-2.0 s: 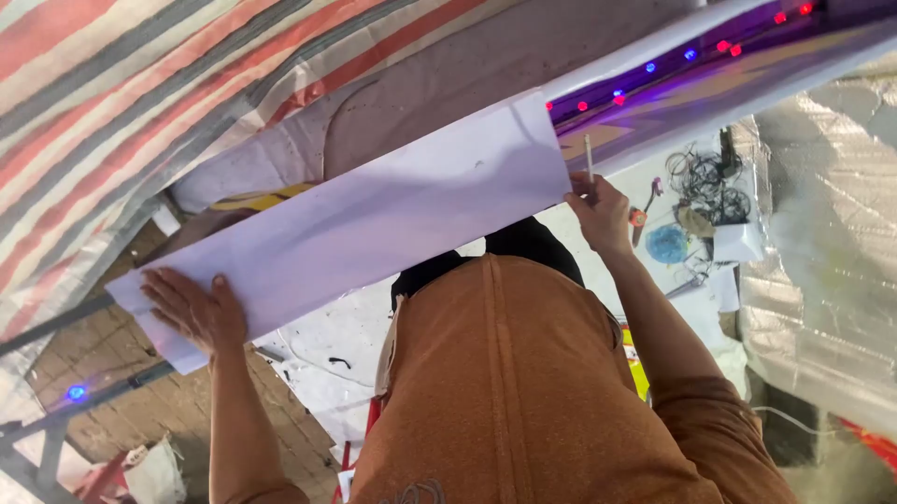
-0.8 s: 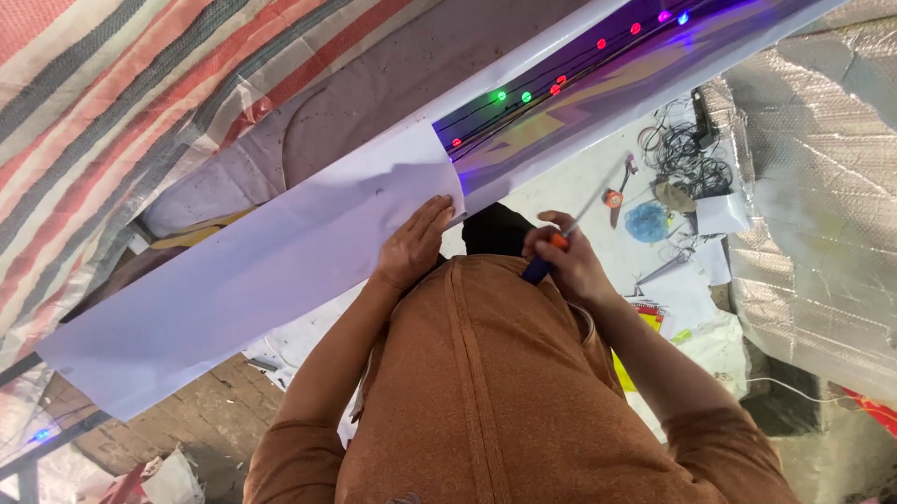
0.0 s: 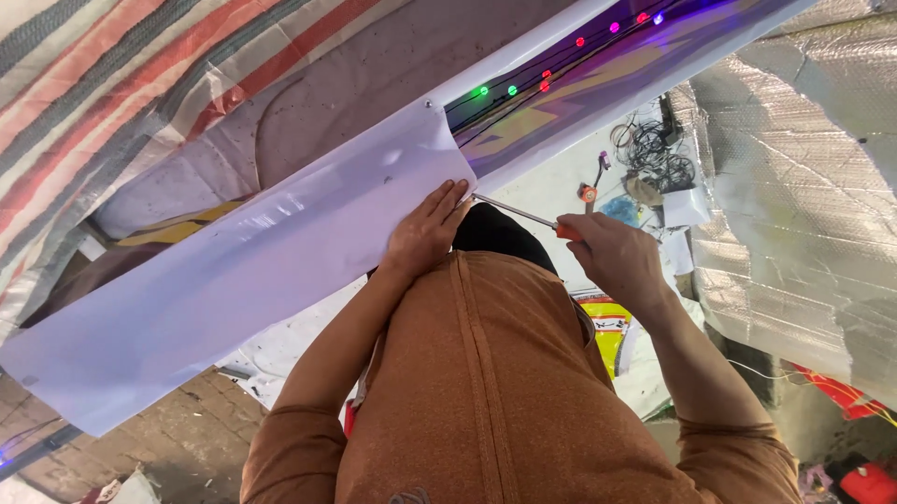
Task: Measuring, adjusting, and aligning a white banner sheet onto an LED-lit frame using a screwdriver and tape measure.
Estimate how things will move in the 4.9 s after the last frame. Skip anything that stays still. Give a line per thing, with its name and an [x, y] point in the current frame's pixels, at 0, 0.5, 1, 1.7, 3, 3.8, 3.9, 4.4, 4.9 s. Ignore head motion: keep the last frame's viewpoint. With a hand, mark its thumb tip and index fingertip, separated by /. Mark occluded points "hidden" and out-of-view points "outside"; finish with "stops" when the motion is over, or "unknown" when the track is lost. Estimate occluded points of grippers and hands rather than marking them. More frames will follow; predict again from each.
white banner strip: [245, 269] [233, 274] [239, 272] [239, 268] [250, 255] [256, 262] [258, 262] stops
orange and blue screwdriver: [558, 227] [552, 225] [552, 223] [540, 220] hidden hidden hidden [506, 183] hidden
right hand: [572, 247]/[561, 220] [571, 240]/[557, 219] [571, 237]/[557, 221] [562, 233]/[540, 202] [508, 196]/[501, 195] [522, 196]/[497, 183] [515, 200]/[502, 188] [507, 186]/[511, 182] [505, 199]/[502, 199]

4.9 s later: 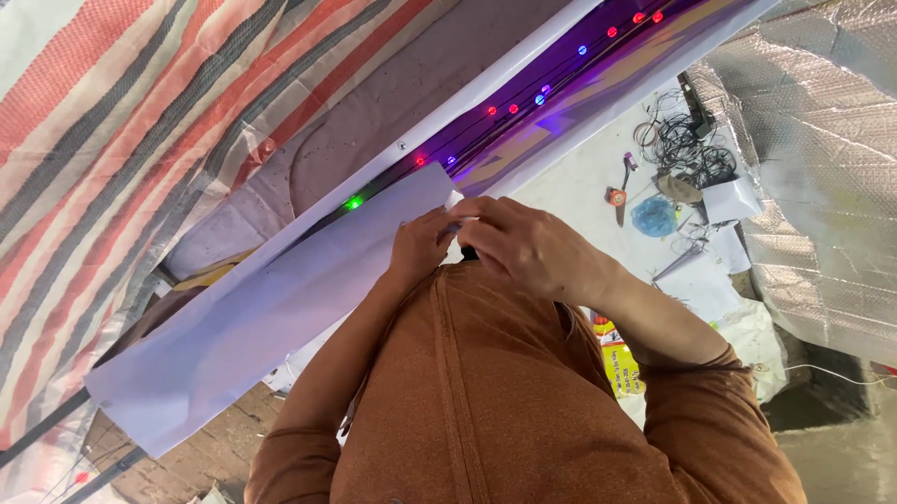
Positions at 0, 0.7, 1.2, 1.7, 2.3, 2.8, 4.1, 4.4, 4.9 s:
white banner strip: [273, 308] [277, 307] [272, 319] [268, 316] [266, 322] [262, 317] [291, 312] [295, 314] [299, 313]
orange and blue screwdriver: hidden hidden [462, 225] [474, 225] [484, 225] [515, 223] [550, 212] stops
left hand: [454, 233]/[460, 221] [453, 233]/[457, 224] [450, 233]/[453, 224] [451, 236]/[456, 222] [448, 233]/[449, 221] [457, 227]/[457, 216] [479, 218]/[485, 202] stops
right hand: [469, 241]/[467, 241] [482, 227]/[473, 230] [467, 252]/[473, 230] [481, 239]/[489, 230] [472, 251]/[492, 221] [531, 232]/[536, 212] [574, 220]/[556, 199] stops

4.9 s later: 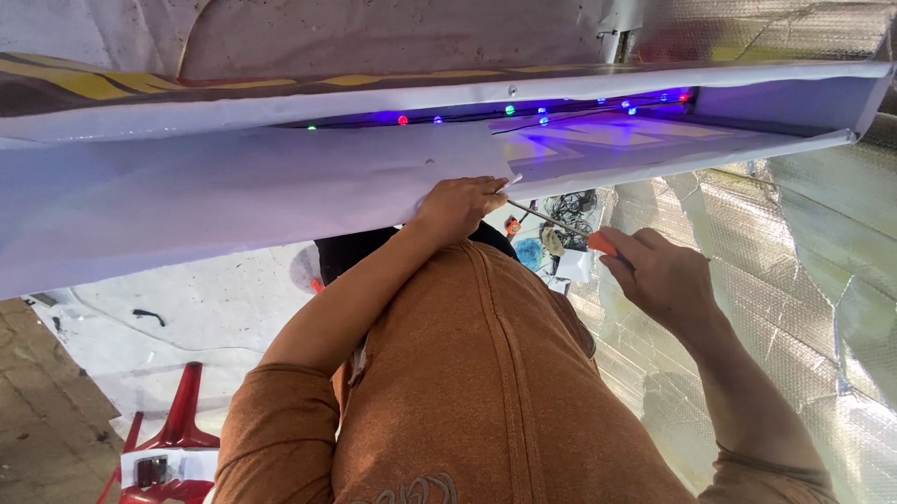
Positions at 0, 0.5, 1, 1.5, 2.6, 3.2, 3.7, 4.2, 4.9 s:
white banner strip: [217, 199] [219, 198] [214, 199] [219, 190] [197, 185] [197, 187] [200, 172] [196, 177] [200, 170]
orange and blue screwdriver: [590, 239] [588, 239] [590, 231] [581, 218] [594, 201] [592, 199] [593, 204] [581, 199] [561, 211]
left hand: [483, 202]/[505, 196] [483, 199]/[507, 195] [488, 204]/[503, 192] [489, 198]/[500, 190] [485, 195]/[503, 188] [475, 189]/[501, 189] [483, 189]/[496, 188] [474, 190]/[484, 188] [471, 189]/[485, 184]
right hand: [608, 259]/[601, 230] [601, 255]/[598, 233] [603, 240]/[601, 217] [614, 218]/[592, 203] [621, 209]/[621, 197] [627, 209]/[603, 186] [616, 206]/[608, 197] [611, 203]/[598, 186] [594, 225]/[574, 215]

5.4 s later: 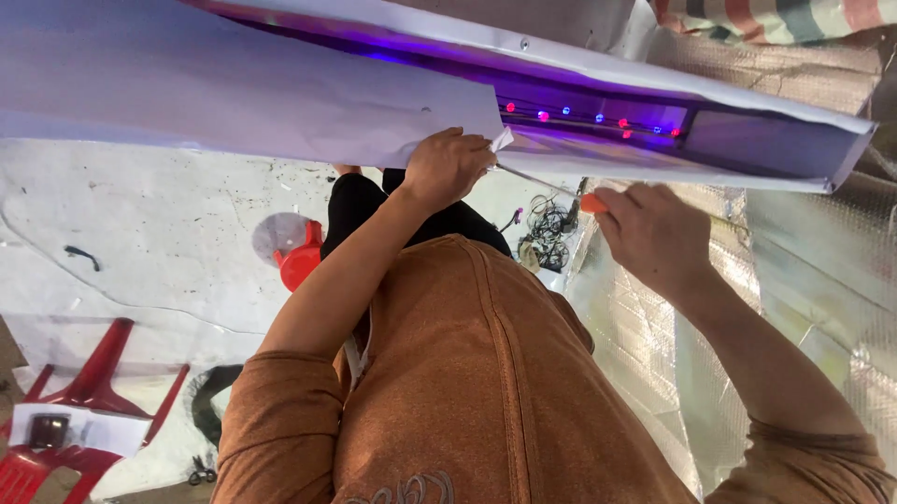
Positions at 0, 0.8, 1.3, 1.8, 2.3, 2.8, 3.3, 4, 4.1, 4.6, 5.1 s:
orange and blue screwdriver: [583, 200] [585, 199] [583, 201] [576, 212] [556, 201] [580, 221] [573, 220] stops
right hand: [601, 211]/[604, 196] [592, 210]/[613, 194] [592, 213]/[611, 200] [584, 224]/[604, 214] [581, 216]/[562, 205] [594, 242]/[595, 215] [587, 240]/[588, 214] stops

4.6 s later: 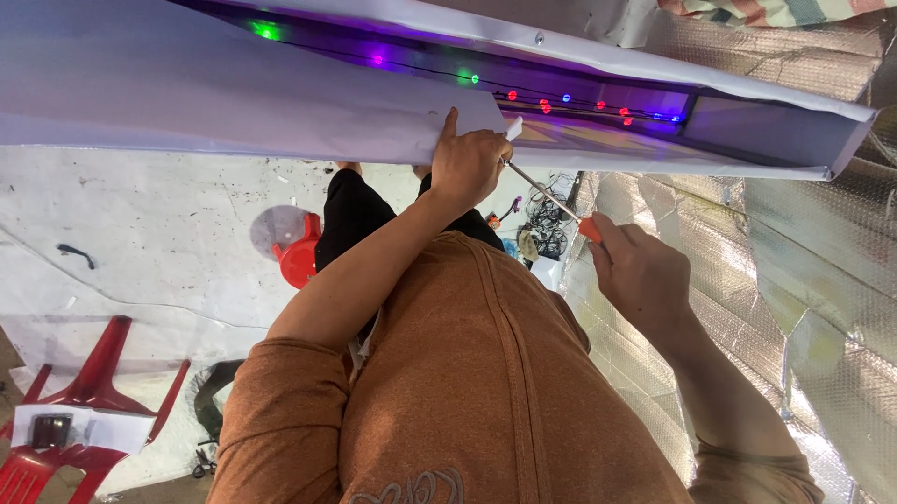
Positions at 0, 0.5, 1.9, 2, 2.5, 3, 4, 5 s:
orange and blue screwdriver: [580, 223] [579, 223] [580, 223] [579, 223] [579, 224] [583, 211] [579, 221] [559, 238]
right hand: [591, 242]/[596, 214] [591, 242]/[595, 213] [592, 242]/[594, 215] [591, 243]/[595, 215] [591, 242]/[594, 214] [606, 221]/[596, 199] [591, 244]/[595, 229] [568, 254]/[564, 233]

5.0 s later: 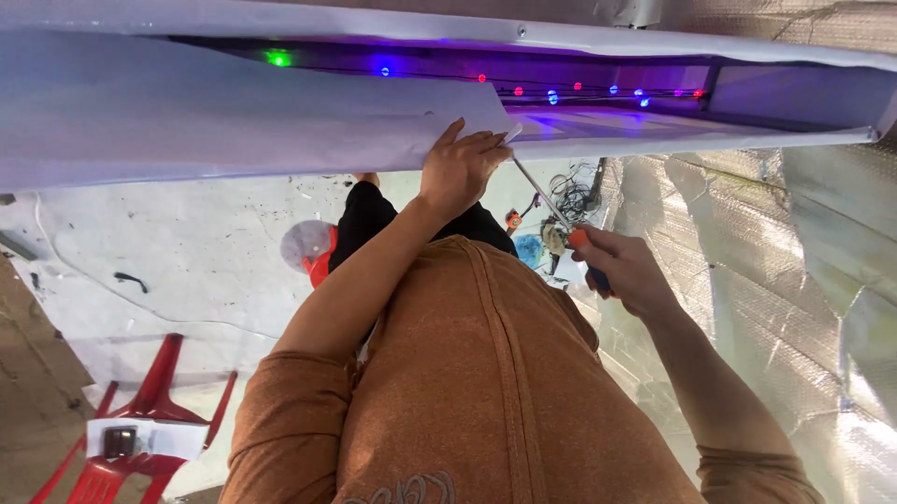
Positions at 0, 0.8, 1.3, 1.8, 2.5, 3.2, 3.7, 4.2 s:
white banner strip: [213, 115] [215, 111] [216, 115] [213, 108] [178, 106] [129, 123] [132, 108] [136, 112]
orange and blue screwdriver: [572, 231] [578, 226] [583, 207] [595, 163] [583, 144] [514, 143] [502, 128] [498, 148]
left hand: [496, 156]/[507, 152] [494, 154]/[510, 148] [495, 162]/[507, 146] [488, 159]/[493, 141] [476, 156]/[484, 139] [417, 179]/[431, 164] [401, 177]/[408, 160] [400, 170]/[404, 154]
right hand: [581, 247]/[577, 226] [589, 245]/[585, 218] [598, 223]/[590, 204] [631, 189]/[611, 137] [621, 133]/[636, 113] [537, 146]/[541, 113] [527, 123]/[546, 88] [526, 121]/[531, 113]

